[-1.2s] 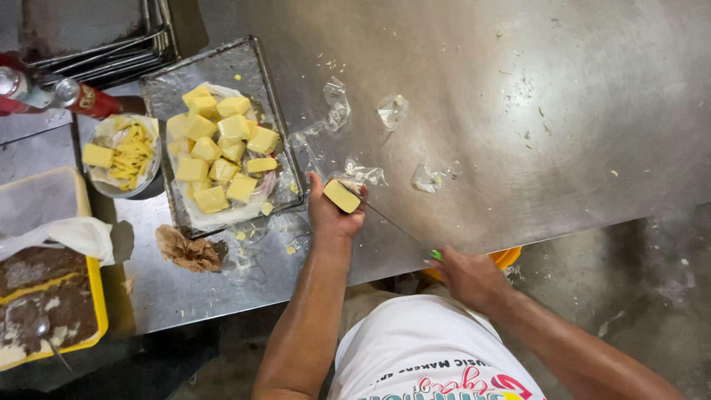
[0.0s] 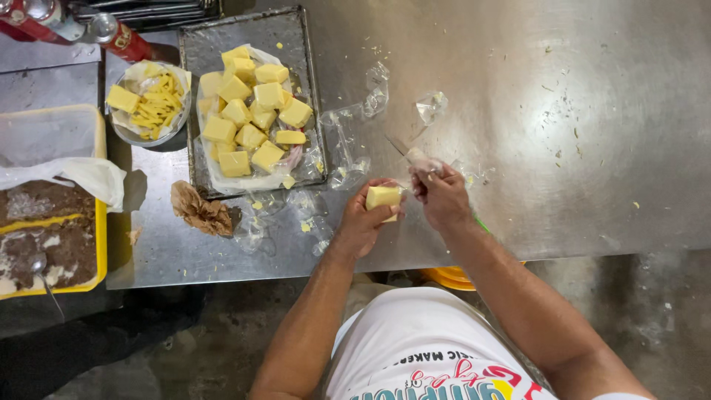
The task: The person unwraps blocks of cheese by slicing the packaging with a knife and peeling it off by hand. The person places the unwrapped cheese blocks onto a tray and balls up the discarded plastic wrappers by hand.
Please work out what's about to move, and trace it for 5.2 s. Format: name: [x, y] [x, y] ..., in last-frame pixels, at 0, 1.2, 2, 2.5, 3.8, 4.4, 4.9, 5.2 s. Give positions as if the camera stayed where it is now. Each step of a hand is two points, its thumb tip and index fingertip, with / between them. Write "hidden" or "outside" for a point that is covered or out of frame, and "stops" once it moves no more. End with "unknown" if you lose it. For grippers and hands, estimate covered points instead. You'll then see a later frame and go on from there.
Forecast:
yellow cheese block: [383, 201] [251, 125] stops
bunch of clear plastic wrappers: [422, 164] [499, 163] [454, 93] [382, 74] [347, 147] [369, 123] [367, 203] [395, 207]
clear plastic wrapper: [311, 217] [311, 217] [311, 217] [311, 217] [252, 220] [298, 233] hidden hidden
left hand: [393, 207]/[392, 184] [292, 158]/[258, 134] [351, 168]/[342, 160] [346, 236]/[314, 246] [211, 220]/[247, 198] [310, 220]/[291, 218] [353, 193]/[364, 189] [382, 193]/[392, 186]
right hand: [416, 167]/[412, 170] [491, 157]/[492, 155] [458, 100]/[460, 93] [393, 57]/[393, 50] [347, 152]/[340, 130] [371, 123]/[381, 116] [369, 209]/[364, 193] [405, 219]/[399, 177]

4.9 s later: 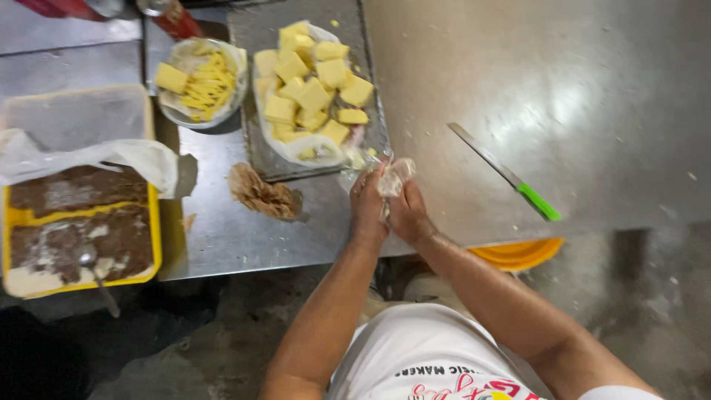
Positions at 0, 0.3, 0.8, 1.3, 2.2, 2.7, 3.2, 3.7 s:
bunch of clear plastic wrappers: [391, 180] [420, 185] [404, 167] [440, 185] [429, 171] [318, 205] [379, 204] [457, 196]
clear plastic wrapper: [353, 178] [353, 178] [353, 178] [353, 178] [353, 178] [349, 171] [445, 177] hidden
left hand: [377, 170]/[387, 165] [404, 170]/[412, 163] [395, 152]/[398, 158] [369, 197]/[331, 168] [413, 153]/[443, 154] [306, 191]/[313, 189] [384, 199]/[381, 189] [463, 212]/[453, 194]
right hand: [393, 186]/[387, 169] [434, 197]/[432, 154] [405, 171]/[396, 160] [456, 161]/[448, 161] [421, 172]/[424, 154] [364, 179]/[368, 151] [448, 188]/[453, 170] [503, 206]/[504, 203]

